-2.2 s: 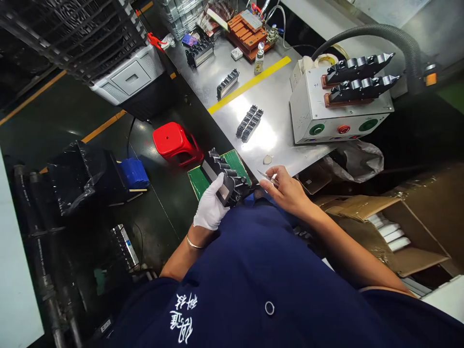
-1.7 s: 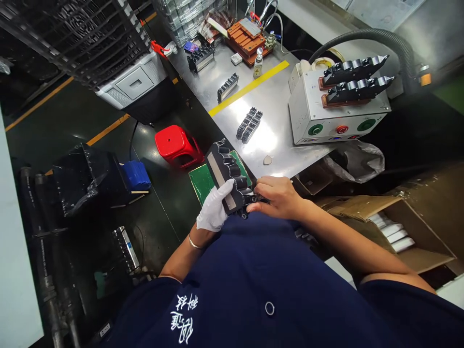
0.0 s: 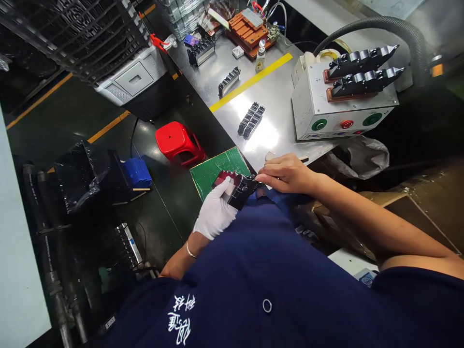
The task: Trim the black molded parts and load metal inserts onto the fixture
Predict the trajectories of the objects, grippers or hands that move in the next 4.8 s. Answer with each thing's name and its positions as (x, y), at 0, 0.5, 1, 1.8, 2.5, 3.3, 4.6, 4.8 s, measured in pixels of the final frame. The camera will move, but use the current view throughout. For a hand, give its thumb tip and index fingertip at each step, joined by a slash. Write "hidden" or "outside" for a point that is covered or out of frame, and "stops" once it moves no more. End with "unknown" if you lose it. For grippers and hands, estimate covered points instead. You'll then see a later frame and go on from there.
black molded part: (236, 189) (243, 193) (215, 171) (232, 179) (225, 177) (220, 175) (207, 172) (207, 172)
slim metal trimming knife: (258, 178) (267, 186) (254, 165) (267, 166) (255, 172) (262, 171) (255, 177) (252, 177)
left hand: (228, 179)/(234, 174) (240, 183)/(246, 179) (217, 174)/(222, 160) (221, 176)/(230, 165) (220, 177)/(225, 164) (217, 179)/(220, 164) (228, 176)/(211, 157) (228, 176)/(209, 155)
right hand: (257, 179)/(264, 185) (268, 194)/(284, 198) (258, 158)/(249, 170) (266, 158)/(258, 161) (257, 174)/(249, 178) (259, 160)/(252, 167) (256, 177)/(256, 191) (252, 178)/(254, 192)

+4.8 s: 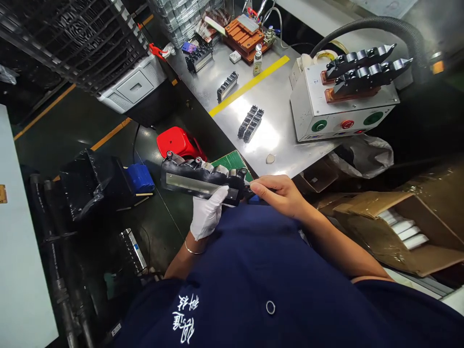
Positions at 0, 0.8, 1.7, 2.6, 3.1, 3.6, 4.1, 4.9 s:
black molded part: (207, 181) (215, 181) (230, 184) (238, 185) (240, 185) (228, 176) (264, 189) (245, 221)
slim metal trimming knife: (252, 185) (262, 178) (270, 201) (267, 195) (270, 195) (280, 210) (286, 188) (272, 199)
left hand: (228, 185)/(209, 164) (236, 182)/(232, 177) (246, 189)/(244, 191) (249, 189)/(254, 187) (248, 188)/(253, 186) (232, 178)/(237, 170) (246, 189)/(246, 189) (256, 195)/(249, 208)
right hand: (251, 187)/(255, 199) (264, 176)/(259, 174) (266, 210)/(288, 215) (267, 200)/(287, 205) (270, 201)/(288, 207) (277, 219)/(296, 223) (258, 204)/(256, 176) (265, 203)/(260, 205)

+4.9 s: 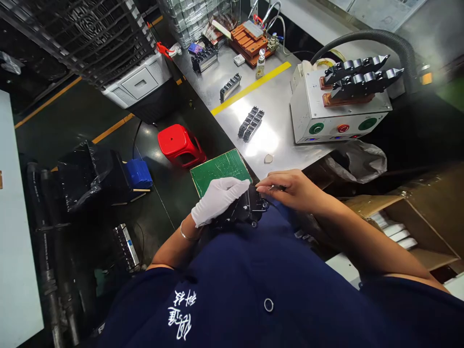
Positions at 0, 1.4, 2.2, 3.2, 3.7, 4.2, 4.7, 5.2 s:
black molded part: (241, 206) (244, 198) (243, 196) (245, 196) (245, 194) (244, 189) stops
slim metal trimming knife: (267, 187) (262, 186) (261, 187) (266, 192) (265, 189) (263, 183) (263, 180) (261, 174)
left hand: (252, 180)/(245, 195) (248, 177)/(244, 189) (248, 174)/(241, 187) (247, 174)/(241, 188) (246, 172)/(239, 185) (243, 166)/(236, 183) (241, 162)/(238, 178) (242, 155)/(239, 175)
right hand: (260, 190)/(256, 192) (261, 189)/(280, 201) (263, 187)/(279, 200) (256, 205)/(279, 202) (257, 202)/(281, 198) (255, 198)/(272, 192) (255, 190)/(270, 188) (268, 173)/(265, 184)

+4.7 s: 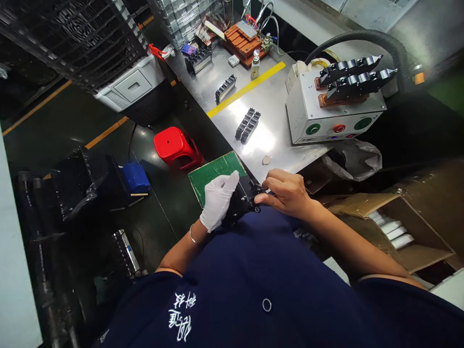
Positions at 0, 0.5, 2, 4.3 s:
black molded part: (241, 200) (241, 200) (240, 199) (251, 82)
slim metal trimming knife: (262, 189) (260, 183) (257, 191) (276, 155)
left hand: (239, 172)/(237, 187) (241, 164)/(238, 183) (238, 166)/(233, 184) (239, 101)/(235, 97)
right hand: (255, 200)/(269, 196) (268, 182)/(264, 192) (259, 192)/(269, 206) (273, 144)/(275, 148)

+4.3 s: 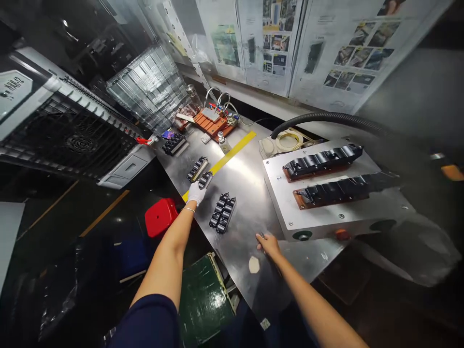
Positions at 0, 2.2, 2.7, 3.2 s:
black molded part: (205, 180) hidden (172, 217) hidden
slim metal trimming knife: (264, 247) (256, 242) stops
right hand: (256, 234)/(258, 242) outside outside unknown

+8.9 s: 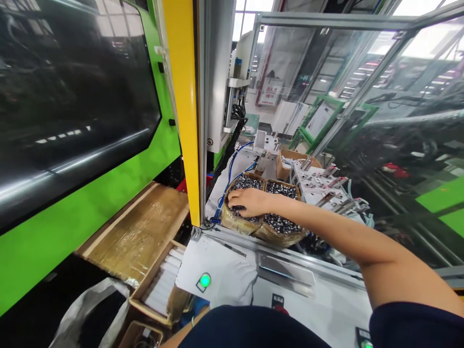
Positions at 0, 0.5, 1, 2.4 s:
handful of small metal inserts: hidden (238, 208) (251, 193) (300, 261)
right hand: (240, 213)/(231, 212) (242, 213)/(233, 211) (250, 201)/(244, 200) (351, 198)/(343, 203)

